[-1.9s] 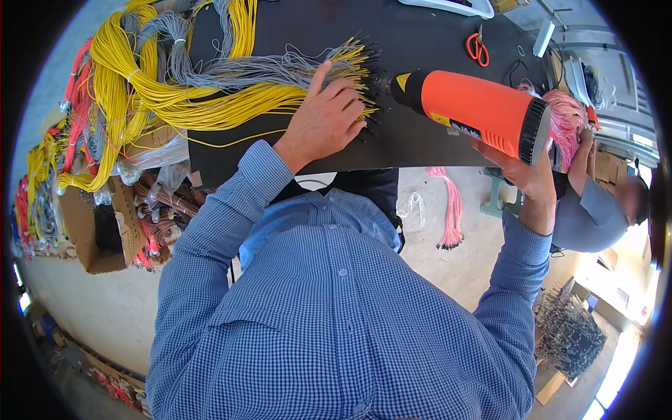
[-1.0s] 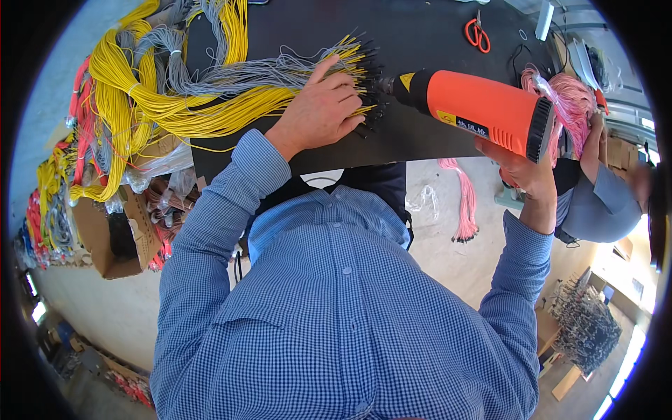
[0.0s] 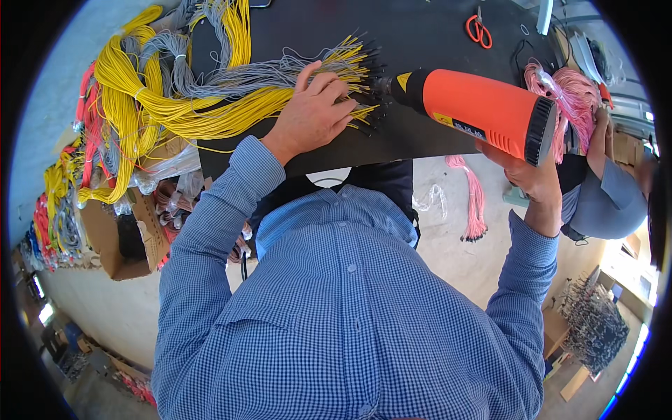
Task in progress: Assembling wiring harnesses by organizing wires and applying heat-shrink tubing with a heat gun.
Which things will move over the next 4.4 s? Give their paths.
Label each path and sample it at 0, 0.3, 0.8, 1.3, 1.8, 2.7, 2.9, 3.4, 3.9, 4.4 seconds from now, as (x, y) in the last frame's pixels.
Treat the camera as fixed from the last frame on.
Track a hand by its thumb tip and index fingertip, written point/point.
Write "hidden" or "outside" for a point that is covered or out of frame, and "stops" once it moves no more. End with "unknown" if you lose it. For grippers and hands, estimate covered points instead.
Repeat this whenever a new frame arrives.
orange heat gun: (483, 108) (490, 105) (482, 86) (481, 53) (473, 30) (474, 58) (474, 61) (473, 71) (455, 14) outside
left hand: (349, 116)/(353, 104) (357, 115)/(362, 94) (347, 120)/(349, 101) (317, 131)/(318, 114) (311, 128)/(308, 113) (309, 126)/(304, 114) (308, 125)/(304, 114) (307, 124)/(305, 114) (326, 97)/(323, 81) (321, 87)/(317, 72)
right hand: (483, 150)/(489, 121) (490, 144)/(496, 111) (479, 121)/(485, 97) (487, 94)/(489, 62) (488, 72)/(485, 35) (489, 99)/(489, 65) (490, 105)/(491, 68) (486, 115)/(488, 75) (477, 53)/(476, 26) (456, 24)/(458, 16)

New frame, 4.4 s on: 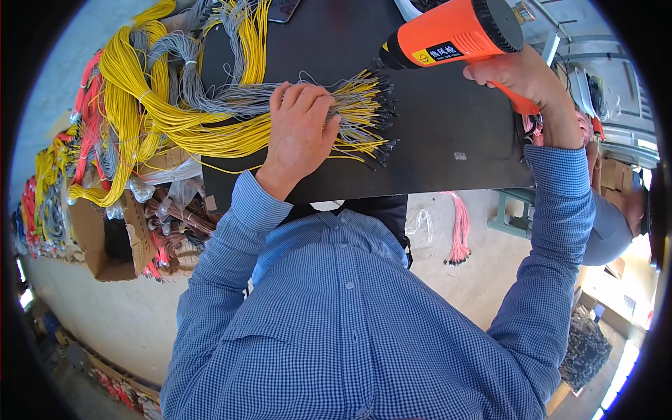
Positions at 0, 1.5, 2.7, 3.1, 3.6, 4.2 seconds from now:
orange heat gun: (457, 37) (488, 66) (481, 65) (448, 41) (451, 31) (466, 30)
left hand: (334, 117)/(332, 102) (351, 78)/(338, 72) (350, 79)/(334, 62) (337, 67)/(317, 48) (313, 118)/(301, 91) (316, 150)/(316, 129)
right hand: (472, 72)/(475, 63) (504, 106)/(505, 95) (492, 105)/(493, 92) (463, 78)/(466, 77) (466, 68)/(471, 65) (490, 74)/(497, 73)

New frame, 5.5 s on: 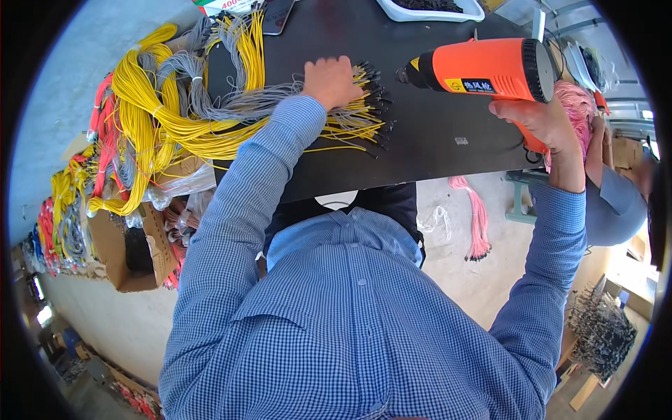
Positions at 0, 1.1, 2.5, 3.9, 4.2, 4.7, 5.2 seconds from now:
orange heat gun: (485, 69) (436, 34) (446, 49) (462, 59) (483, 89) (511, 127) (500, 139)
yellow and gray wire bundle: (236, 121) (230, 120) (229, 121) (233, 121) (228, 135) (236, 165) (194, 143)
left hand: (357, 84)/(347, 70) (321, 57)/(304, 49) (330, 72)/(332, 68) (324, 137)/(302, 80) (323, 154)/(310, 90) (309, 189)/(305, 167) (240, 91)/(257, 89)
right hand: (496, 108)/(498, 88) (447, 68)/(452, 63) (459, 84)/(459, 77) (470, 94)/(472, 84) (485, 126)/(487, 112) (500, 158)/(504, 145) (466, 176)/(471, 155)

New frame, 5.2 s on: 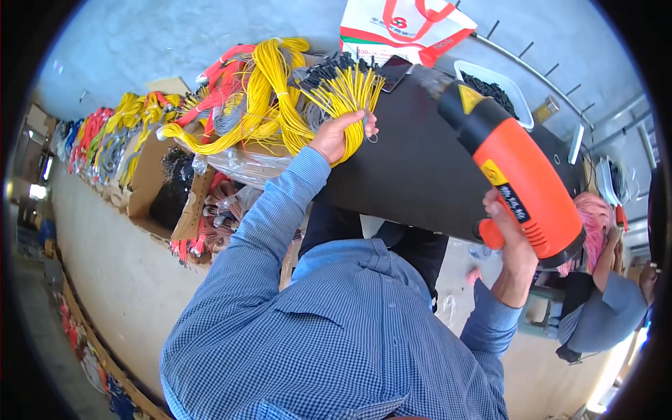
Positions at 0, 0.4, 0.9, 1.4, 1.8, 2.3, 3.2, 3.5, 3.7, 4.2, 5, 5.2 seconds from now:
orange heat gun: (517, 181) (452, 151) (457, 149) (458, 155) (451, 158) (430, 155) (434, 155) (444, 156) (456, 159) (452, 160) (484, 185) (489, 185)
yellow and gray wire bundle: (310, 126) (307, 127) (314, 130) (316, 135) (317, 135) (320, 136) (317, 135) (317, 133) (317, 132) (317, 134) stops
left hand: (361, 110)/(371, 115) (363, 112)/(378, 116) (374, 110)/(390, 112) (385, 119)/(398, 122) (390, 124)/(401, 126) (394, 122)/(402, 124) (391, 123)/(399, 123) (384, 120)/(396, 121) (384, 119)/(397, 120) (385, 121)/(392, 120) (396, 132)/(390, 116) (397, 137)/(392, 120)
right hand: (493, 204)/(498, 190) (445, 185)/(461, 166) (451, 190)/(467, 175) (453, 202)/(467, 188) (447, 208)/(459, 195) (438, 205)/(443, 184) (437, 202)/(444, 188) (438, 202)/(448, 190) (445, 203)/(455, 193) (445, 206)/(455, 195) (463, 225)/(475, 217) (464, 225)/(476, 218)

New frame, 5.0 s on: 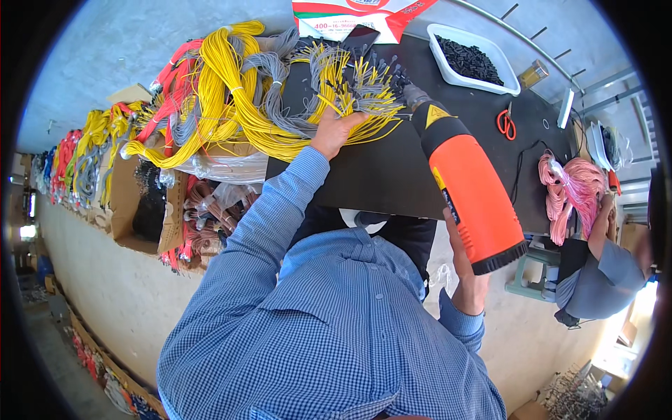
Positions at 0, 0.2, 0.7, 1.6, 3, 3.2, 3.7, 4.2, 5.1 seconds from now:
orange heat gun: (470, 191) (476, 191) (469, 177) (478, 176) outside outside outside stops
yellow and gray wire bundle: (281, 132) (281, 133) (285, 133) (291, 132) (301, 142) (302, 143) (299, 139) (278, 125) (273, 142)
left hand: (365, 114)/(357, 96) (367, 119)/(360, 100) (369, 129)/(366, 108) (367, 136)/(364, 108) (375, 176)/(384, 149) (373, 175)/(381, 148) (306, 160)/(293, 107) (285, 154)/(277, 124) (249, 161)/(257, 138)
right hand: (449, 217)/(461, 207) (450, 216)/(462, 207) (450, 207)/(464, 196) (456, 210)/(469, 204) (483, 3)/outside (472, 6)/(484, 6) (380, 161)/(369, 132) (348, 120)/(346, 112) (287, 122)/(281, 117)

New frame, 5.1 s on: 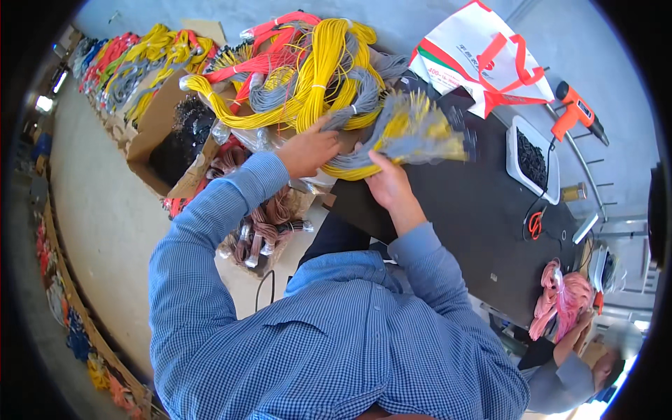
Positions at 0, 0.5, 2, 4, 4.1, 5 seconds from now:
yellow and gray wire bundle: (352, 157) (364, 127) (289, 99) (319, 122) (320, 122) (329, 122)
left hand: (317, 162)/(337, 146) (361, 138)/(360, 127) (275, 82)/(286, 76) (301, 108)/(300, 90) (304, 108)/(302, 91) (318, 103)/(312, 88)
right hand: (376, 149)/(369, 139) (357, 183)/(344, 187) (304, 128)/(307, 89) (318, 86)/(318, 70) (315, 84)/(316, 68) (329, 83)/(328, 66)

